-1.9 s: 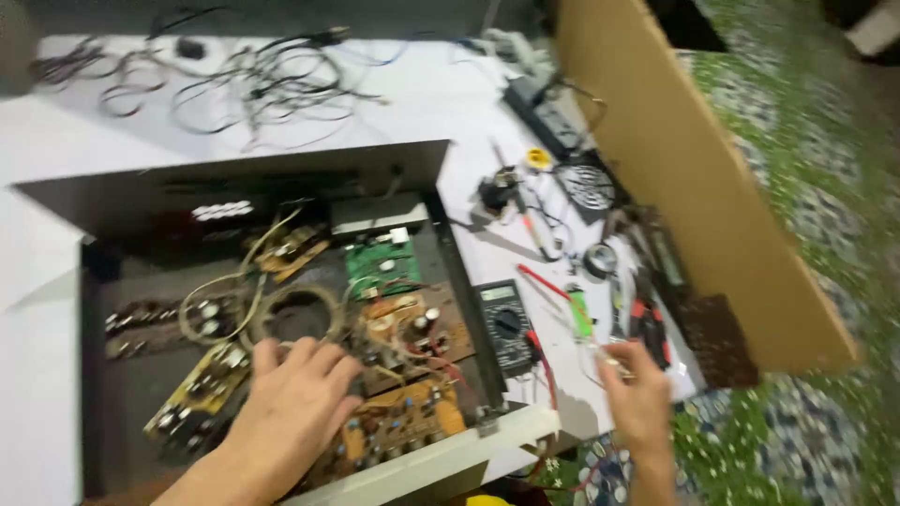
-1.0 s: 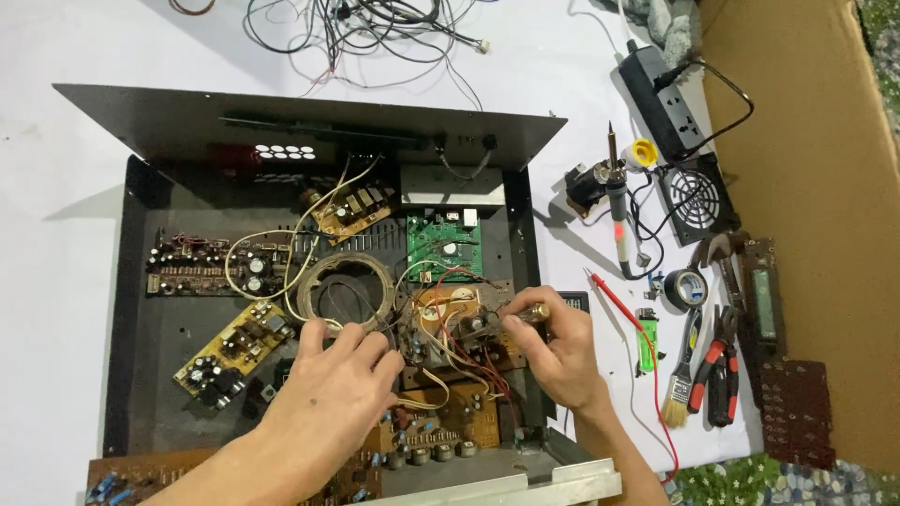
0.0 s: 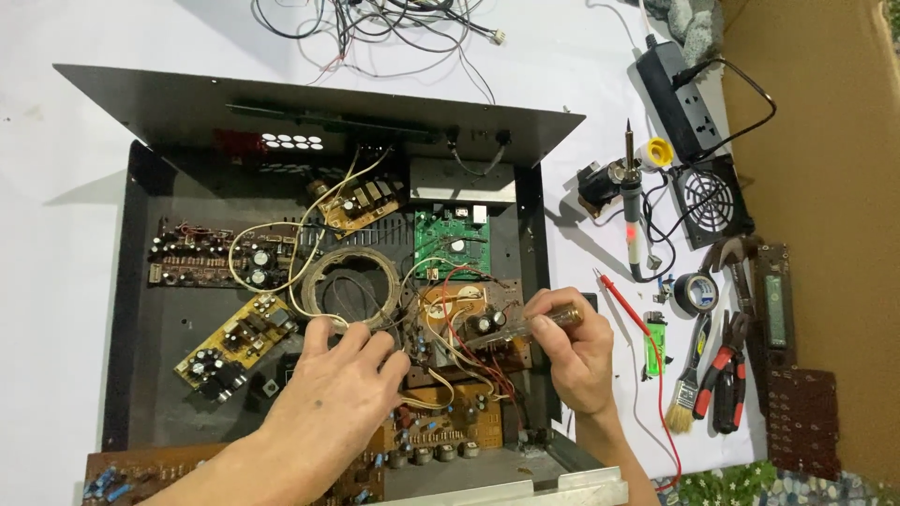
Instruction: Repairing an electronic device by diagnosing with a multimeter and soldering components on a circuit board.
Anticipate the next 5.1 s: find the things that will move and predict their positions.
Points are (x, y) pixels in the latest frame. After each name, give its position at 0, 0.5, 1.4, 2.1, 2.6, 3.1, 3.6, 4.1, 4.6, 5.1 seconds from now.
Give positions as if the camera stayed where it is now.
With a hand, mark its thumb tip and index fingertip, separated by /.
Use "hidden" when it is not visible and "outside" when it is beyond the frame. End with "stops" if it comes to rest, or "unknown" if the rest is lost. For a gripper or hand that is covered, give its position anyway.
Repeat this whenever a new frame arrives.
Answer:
clear-handled tester screwdriver: (523, 329) (519, 324) (519, 327) (519, 327) (519, 329) (518, 336) (526, 332) (526, 340) (534, 343) (539, 344)
right hand: (536, 320)/(532, 320) (526, 314)/(521, 319) (521, 323)/(520, 327) (524, 326)/(518, 322) (515, 327)/(515, 324) (519, 331)/(519, 337) (523, 326)/(524, 334) (520, 339)/(517, 343) (530, 337)/(531, 343) (526, 340)/(527, 348)

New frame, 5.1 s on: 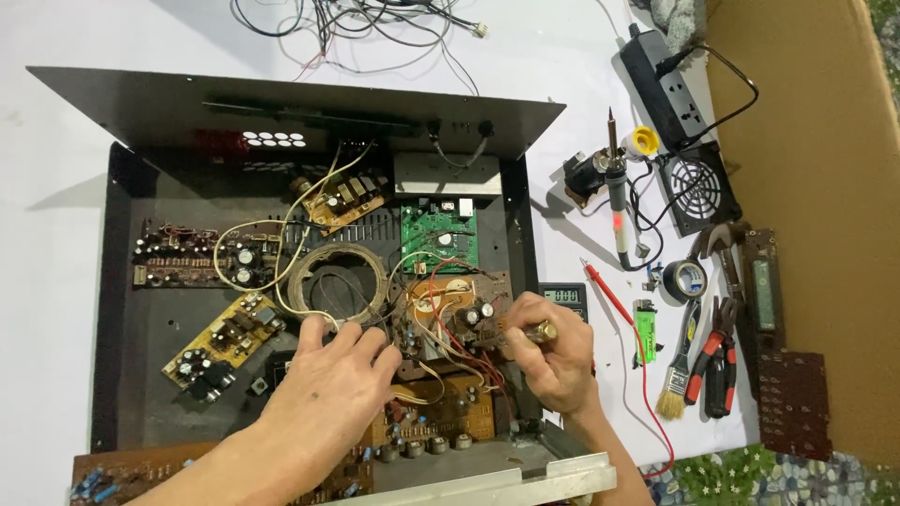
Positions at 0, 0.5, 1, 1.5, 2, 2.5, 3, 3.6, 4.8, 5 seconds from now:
clear-handled tester screwdriver: (523, 335) (527, 337) (522, 339) (573, 330) (554, 324) (536, 327) (516, 275) (505, 259) (536, 259) (527, 255)
left hand: (377, 378)/(378, 377) (378, 378)/(377, 377) (380, 381)/(378, 375) (413, 365)/(416, 340) (411, 367)/(428, 325) (406, 361)/(420, 321) (410, 328)/(405, 297) (407, 276)/(404, 250) (398, 276)/(404, 257) (400, 276)/(405, 257)
right hand: (510, 331)/(512, 339) (509, 336)/(510, 343) (505, 335)/(508, 341) (585, 313)/(579, 323) (539, 321)/(543, 334) (529, 326)/(530, 336) (535, 257)/(524, 261) (519, 243)/(509, 244) (563, 243)/(546, 251) (550, 241)/(539, 248)

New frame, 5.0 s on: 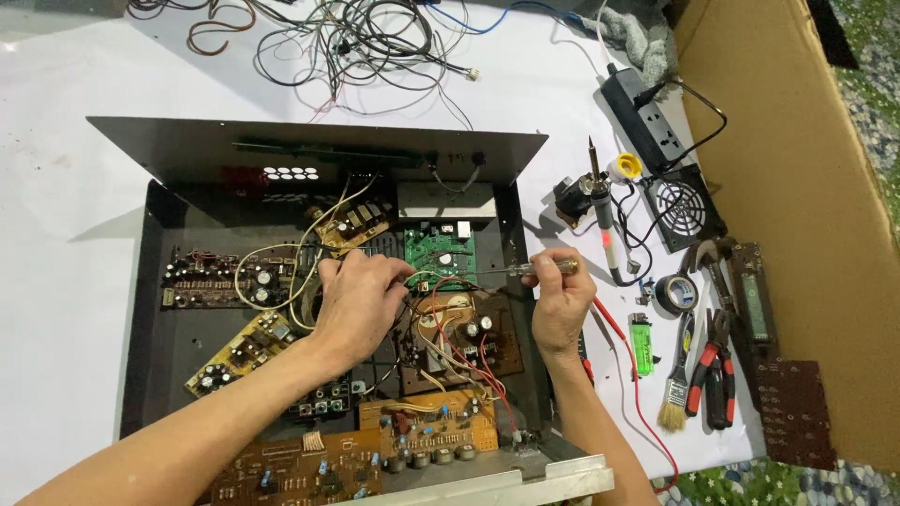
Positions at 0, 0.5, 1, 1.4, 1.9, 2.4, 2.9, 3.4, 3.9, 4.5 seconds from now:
clear-handled tester screwdriver: (522, 270) (519, 270) (517, 289) (500, 288) (481, 291) stops
left hand: (405, 293)/(410, 275) (403, 293)/(409, 277) (403, 294)/(409, 279) (403, 296)/(408, 276) (402, 310)/(410, 279) (404, 309)/(407, 302) (406, 310)/(410, 304) (406, 310)/(406, 306) (415, 293)/(416, 288) (409, 286)/(401, 283)
right hand: (542, 255)/(533, 263) (540, 254)/(531, 261) (541, 263)/(530, 278) (511, 274)/(500, 280) (490, 280)/(483, 285) (499, 278)/(491, 287) (499, 274)/(491, 281) stops

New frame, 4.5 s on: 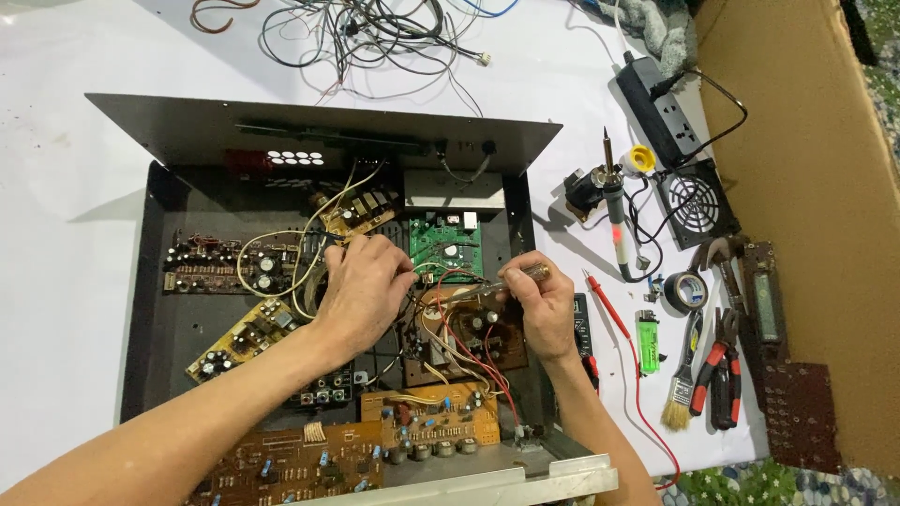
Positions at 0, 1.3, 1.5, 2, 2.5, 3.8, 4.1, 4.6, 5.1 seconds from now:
left hand: (415, 278)/(407, 274) (413, 283)/(408, 276) (413, 284)/(408, 277) (413, 285)/(408, 276) (413, 286)/(409, 276) (411, 307)/(409, 275) (413, 307)/(409, 276) (412, 307)/(405, 295) (412, 306)/(410, 298)

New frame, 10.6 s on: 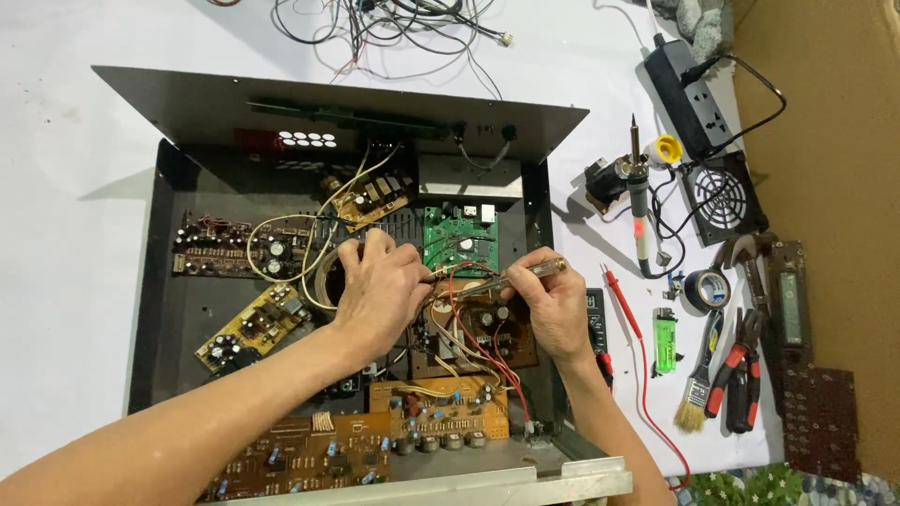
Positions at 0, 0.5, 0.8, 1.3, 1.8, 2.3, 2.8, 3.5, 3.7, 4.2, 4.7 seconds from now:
clear-handled tester screwdriver: (508, 280) (508, 281) (508, 281) (507, 283) (511, 283) (511, 284) (514, 286) (507, 300) stops
right hand: (509, 266)/(509, 273) (511, 267)/(509, 275) (511, 266)/(508, 274) (509, 269)/(506, 276) (512, 269)/(508, 279) (505, 273)/(506, 275) (524, 268)/(525, 274) (515, 304)/(511, 295) stops

